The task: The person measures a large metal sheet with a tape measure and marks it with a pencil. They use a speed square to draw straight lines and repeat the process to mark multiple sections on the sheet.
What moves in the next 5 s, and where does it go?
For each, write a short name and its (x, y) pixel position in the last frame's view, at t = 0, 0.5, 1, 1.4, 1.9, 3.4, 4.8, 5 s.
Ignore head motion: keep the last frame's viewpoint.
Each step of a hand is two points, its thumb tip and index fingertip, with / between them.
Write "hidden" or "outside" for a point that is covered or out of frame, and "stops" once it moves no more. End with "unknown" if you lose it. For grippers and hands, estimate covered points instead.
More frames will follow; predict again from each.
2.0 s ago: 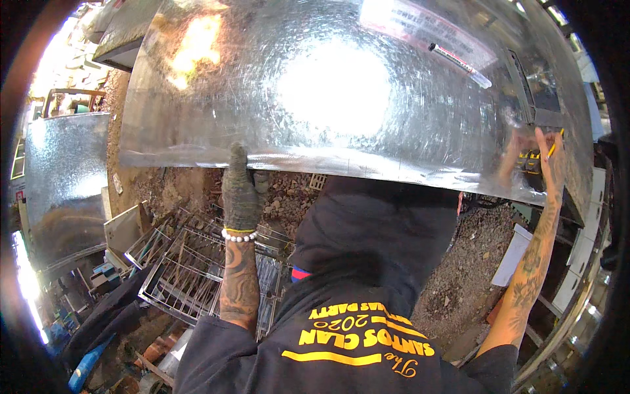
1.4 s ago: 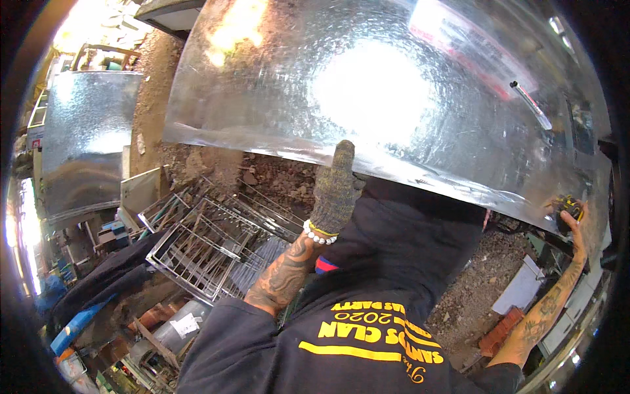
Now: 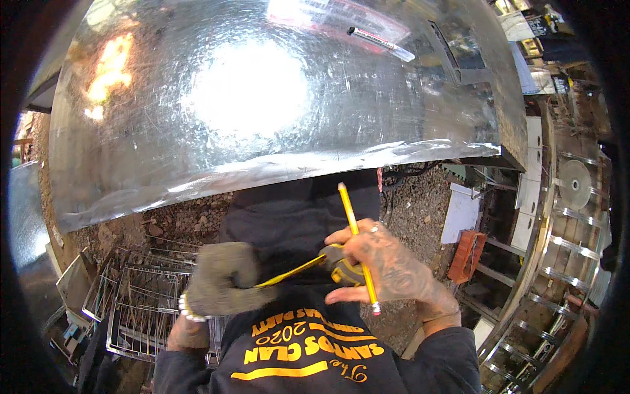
yellow and black tape measure: (344, 266) (450, 204) (449, 194) (438, 179) (435, 154) (423, 133) stops
yellow and black pencil: (358, 248) (466, 193) (464, 184) (462, 161) (470, 146) (462, 143) stops
left hand: (274, 293)/(248, 283) (51, 264)/(54, 259) (83, 242)/(68, 239) (224, 236)/(225, 213) (214, 222)/(219, 197) (183, 223)/(183, 200) stops
right hand: (332, 301)/(345, 256) (438, 238)/(460, 198) (439, 218)/(451, 184) (440, 196)/(458, 162) (438, 160)/(456, 135) (426, 146)/(447, 124) stops

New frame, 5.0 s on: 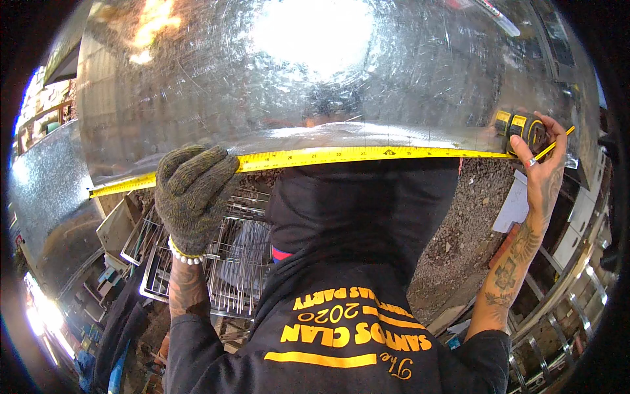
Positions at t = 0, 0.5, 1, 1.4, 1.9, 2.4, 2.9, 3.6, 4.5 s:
yellow and black tape measure: (527, 133) (526, 132) (526, 137) (525, 137) (525, 138) (524, 137) (522, 139) (513, 140) (503, 139)
yellow and black pencil: (549, 148) (550, 148) (565, 160) (531, 149) (444, 105) (439, 109) (420, 107) (396, 98) (396, 100)
left hand: (231, 183)/(230, 158) (232, 182)/(231, 157) (233, 180)/(232, 156) (234, 178)/(232, 157) (238, 179)/(238, 158) (240, 181)/(239, 157) (241, 178)/(241, 157) (247, 180)/(245, 156) (250, 178)/(250, 155)
right hand: (514, 135)/(540, 116) (515, 136)/(540, 118) (545, 131)/(559, 123) (517, 133)/(509, 103) (378, 130)/(379, 120) (374, 138)/(376, 129) (352, 137)/(355, 128) (319, 140)/(326, 133) (320, 137)/(328, 131)

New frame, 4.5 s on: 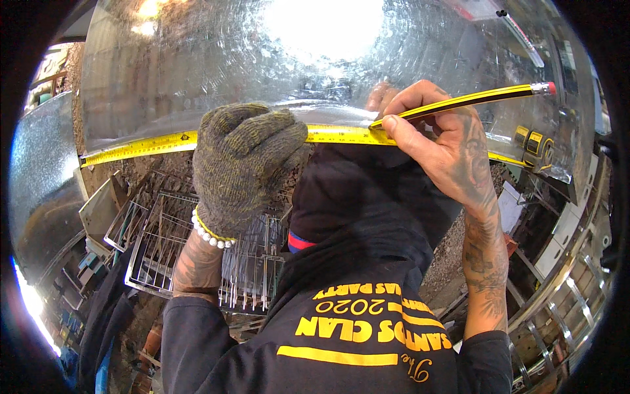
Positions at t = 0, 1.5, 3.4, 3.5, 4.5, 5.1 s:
yellow and black pencil: (463, 101) (462, 97) (447, 119) (447, 119) (450, 103) (434, 104)
right hand: (388, 121)/(391, 118) (388, 117)/(392, 115) (368, 133)/(367, 128) (368, 134)/(367, 128) (371, 118)/(373, 115) (350, 120)/(352, 114)

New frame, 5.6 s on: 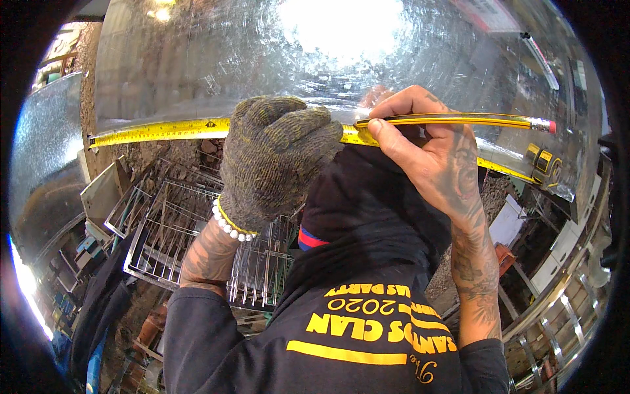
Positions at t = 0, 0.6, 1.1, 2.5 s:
yellow and black pencil: (458, 119) (458, 116) (457, 165) (442, 96)
left hand: (319, 157)/(334, 136) (320, 155)/(333, 136) (322, 157)/(336, 134) (287, 150)/(295, 125)
right hand: (378, 125)/(379, 119) (376, 125)/(378, 119) (399, 125)/(394, 112) (365, 107)/(364, 111)

